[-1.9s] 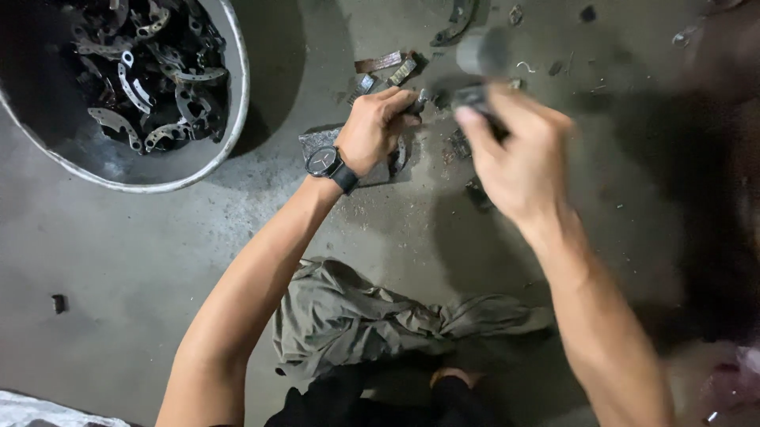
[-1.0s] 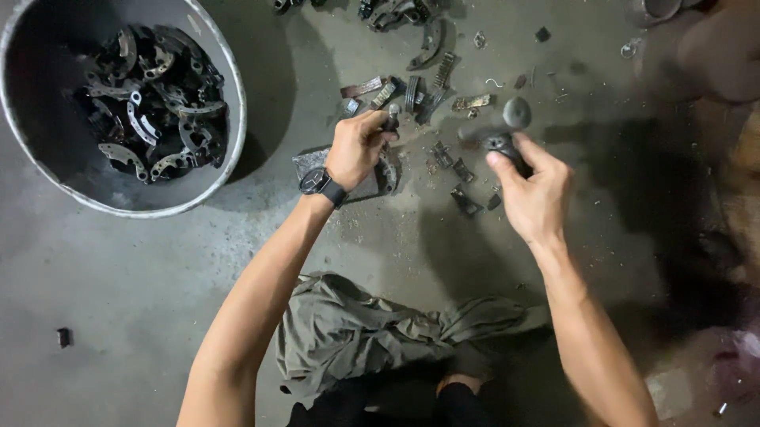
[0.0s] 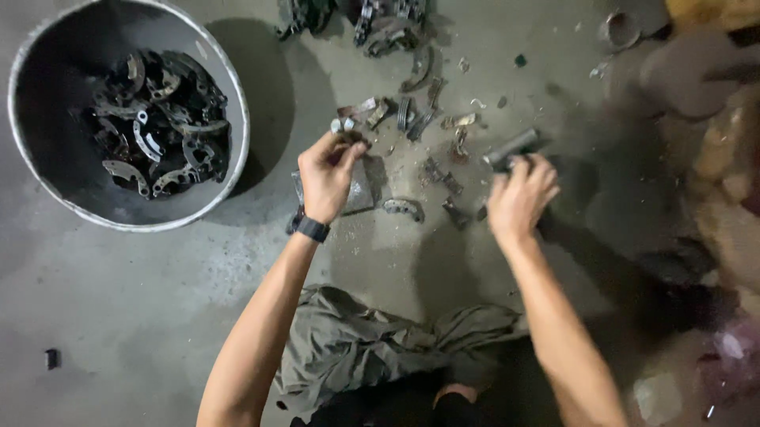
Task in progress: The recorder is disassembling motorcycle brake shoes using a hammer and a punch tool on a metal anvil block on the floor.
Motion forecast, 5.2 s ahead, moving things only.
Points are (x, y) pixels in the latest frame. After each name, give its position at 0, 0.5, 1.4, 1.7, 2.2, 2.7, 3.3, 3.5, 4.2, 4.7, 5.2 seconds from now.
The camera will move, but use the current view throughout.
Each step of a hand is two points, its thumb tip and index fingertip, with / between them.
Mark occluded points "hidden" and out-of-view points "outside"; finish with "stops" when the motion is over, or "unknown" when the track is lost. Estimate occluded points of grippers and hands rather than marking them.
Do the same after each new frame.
steel punch tool: (343, 130) (360, 165) (375, 198) (373, 194) (367, 181) (342, 149) (327, 145) (330, 147) (365, 120) (414, 148) (419, 153)
curved brake shoe: (404, 209) (418, 183) (407, 198) (404, 195) (403, 184) (410, 171) (403, 191) (401, 178) (383, 174) (382, 191) (382, 191)
left hand: (362, 146)/(357, 139) (369, 170)/(372, 171) (394, 189)/(405, 175) (392, 185)/(403, 177) (391, 179)/(396, 171) (358, 151)/(361, 167) (344, 150)/(347, 160) (341, 149)/(346, 145) (370, 137)/(373, 132) (406, 163)/(406, 153) (407, 164)/(408, 156)
right hand: (503, 174)/(515, 163) (414, 191)/(417, 166) (424, 206)/(429, 189) (420, 207)/(421, 189) (415, 207)/(421, 181) (415, 191)/(424, 170) (424, 186)/(392, 176) (403, 189)/(410, 169) (387, 178)/(385, 169) (511, 194)/(532, 172) (492, 182)/(495, 162)

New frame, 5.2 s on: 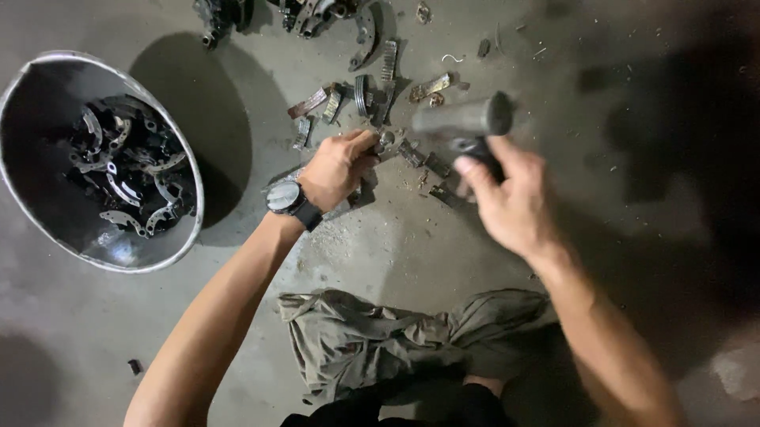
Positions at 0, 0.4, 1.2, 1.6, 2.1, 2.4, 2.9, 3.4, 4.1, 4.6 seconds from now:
metal hammer: (473, 142) (465, 137) (442, 150) (441, 143) (493, 132) (493, 132) (493, 132) (501, 122) (442, 157) (414, 176)
steel punch tool: (380, 142) (375, 148) (367, 157) (365, 151) (294, 133) (292, 137) (310, 143) (353, 153) (374, 156) (369, 165)
curved brake shoe: (357, 191) (357, 191) (357, 191) (357, 191) (357, 191) (340, 178) (334, 181) hidden hidden hidden
left hand: (372, 158)/(369, 150) (370, 160)/(373, 147) (358, 174)/(361, 160) (350, 174)/(354, 165) (307, 147)/(302, 145) (308, 151)/(299, 150) (319, 160)/(314, 151) (347, 169)/(341, 160) (353, 173)/(362, 160) (348, 175)/(358, 162)
right hand: (460, 161)/(462, 133) (440, 165)/(439, 145) (434, 164)/(437, 139) (430, 166)/(434, 140) (429, 158)/(438, 158) (348, 189)/(353, 186) (343, 192)/(344, 180) (504, 132)/(526, 111) (444, 173)/(445, 152) (422, 190)/(433, 148)

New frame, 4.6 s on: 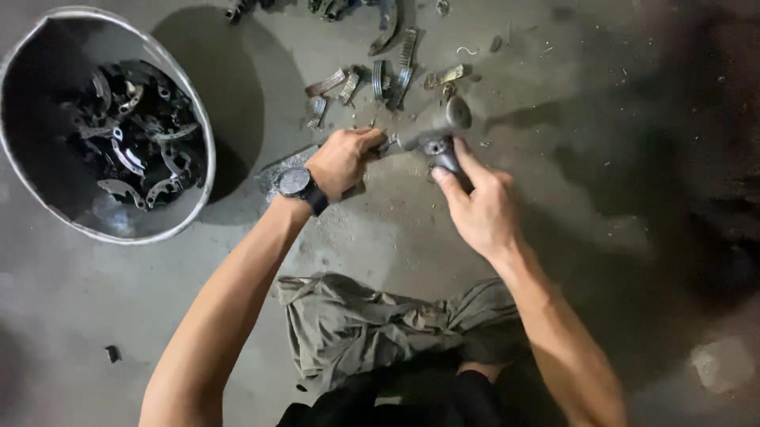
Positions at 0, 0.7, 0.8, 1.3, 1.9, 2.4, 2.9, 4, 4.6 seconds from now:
metal hammer: (443, 148) (436, 162) (454, 150) (474, 148) (527, 140) stops
steel punch tool: (385, 146) (381, 151) (379, 147) (350, 133) (289, 136) (292, 173) (320, 158) (419, 182) (397, 198)
curved brake shoe: hidden hidden hidden (355, 173) (332, 167) (418, 165) (434, 218) (410, 183) (346, 163)
left hand: (363, 155)/(374, 142) (360, 167)/(368, 155) (359, 164)/(364, 154) (347, 152)/(350, 143) (290, 149)/(281, 148) (299, 225)/(268, 172) (361, 191)/(326, 154) (395, 212)/(398, 194) (346, 175)/(346, 171)
right hand: (440, 170)/(454, 129) (433, 181)/(448, 138) (442, 183)/(455, 144) (464, 168)/(481, 129) (335, 148)/(345, 136) (432, 158)/(428, 131) (462, 202)/(447, 162) (441, 177)/(446, 147) (434, 135)/(445, 99)

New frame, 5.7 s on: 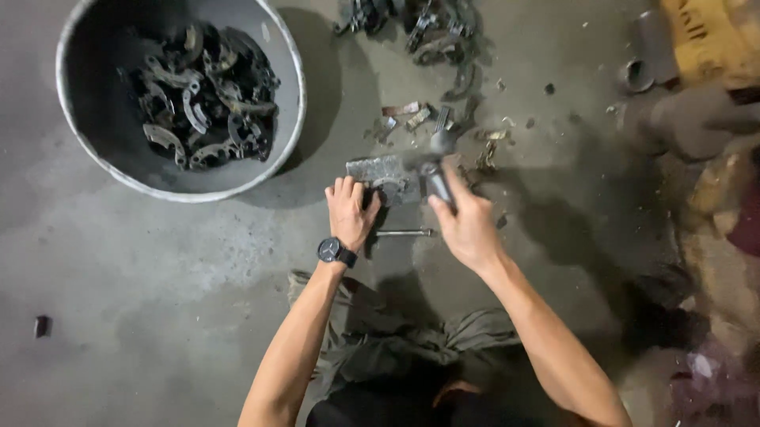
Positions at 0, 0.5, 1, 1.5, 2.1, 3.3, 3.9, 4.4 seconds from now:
metal hammer: (436, 178) (454, 183) (523, 217) (501, 197) (459, 208) (408, 175) (471, 143) (474, 194)
curved brake shoe: (389, 185) (378, 187) (187, 155) hidden hidden hidden hidden hidden
curved brake shoe: hidden hidden hidden hidden outside (382, 181) (392, 184) (318, 163)
left hand: (377, 193)/(367, 189) (369, 193)/(356, 189) (180, 179)/(157, 169) (330, 94)/(323, 57) (367, 2)/outside (381, 187)/(369, 182) (382, 189)/(369, 187) (324, 166)/(307, 165)
right hand: (434, 201)/(446, 159) (449, 205)/(463, 170) (514, 229)/(518, 211) (492, 219)/(511, 188) (457, 239)/(472, 205) (418, 206)/(434, 202) (457, 193)/(467, 192) (470, 228)/(474, 244)

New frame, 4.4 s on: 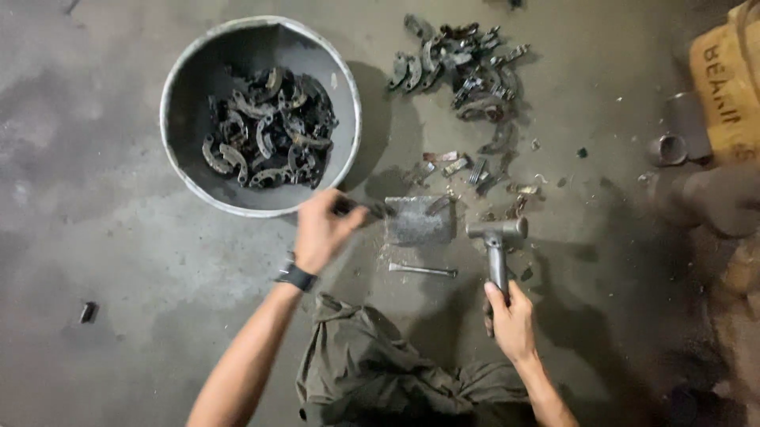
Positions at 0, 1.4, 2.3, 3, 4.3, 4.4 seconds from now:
metal hammer: (496, 255) (493, 199) (432, 225) (495, 247) (462, 264) (457, 263)
curved brake shoe: (413, 74) (417, 198) (408, 233) (421, 229) (334, 205) (302, 171)
left hand: (361, 211)/(345, 208) (404, 188)/(409, 199) (407, 236)/(399, 230) (408, 235)/(397, 230) (329, 214)/(316, 202) (298, 179)/(283, 166)
right hand: (488, 286)/(490, 302) (477, 235)/(482, 245) (444, 256)/(458, 249) (469, 272)/(483, 277) (458, 300)/(463, 316) (456, 298)/(462, 313)

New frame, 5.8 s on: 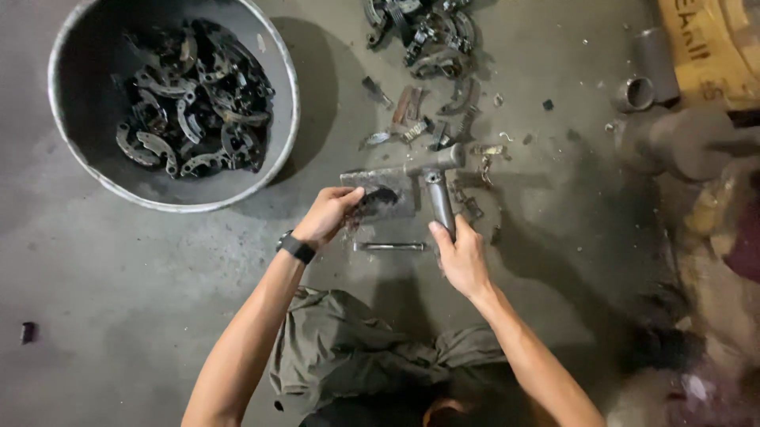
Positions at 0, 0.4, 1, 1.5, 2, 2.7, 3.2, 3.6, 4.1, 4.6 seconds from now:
metal hammer: (438, 190) (422, 204) (487, 233) (457, 247) (477, 241) (399, 222) (399, 214) (394, 212) (442, 178) (423, 204)
curved brake shoe: (374, 19) (374, 19) (374, 19) (374, 19) (374, 19) (374, 19) outside outside (362, 179) (379, 184)
left hand: (359, 191)/(368, 200) (362, 207)/(358, 188) (369, 201)/(360, 193) (369, 205)/(356, 203) (368, 208)/(357, 203) (143, 168)/(36, 125) outside outside (368, 208)/(362, 191) (358, 188)/(358, 173)
right hand: (434, 225)/(445, 238) (421, 248)/(432, 250) (449, 243)/(456, 232) (440, 253)/(445, 243) (454, 259)/(459, 249) (404, 256)/(415, 262) (401, 252)/(426, 236) (398, 246)/(420, 232) (434, 212)/(444, 223) (423, 239)/(434, 246)

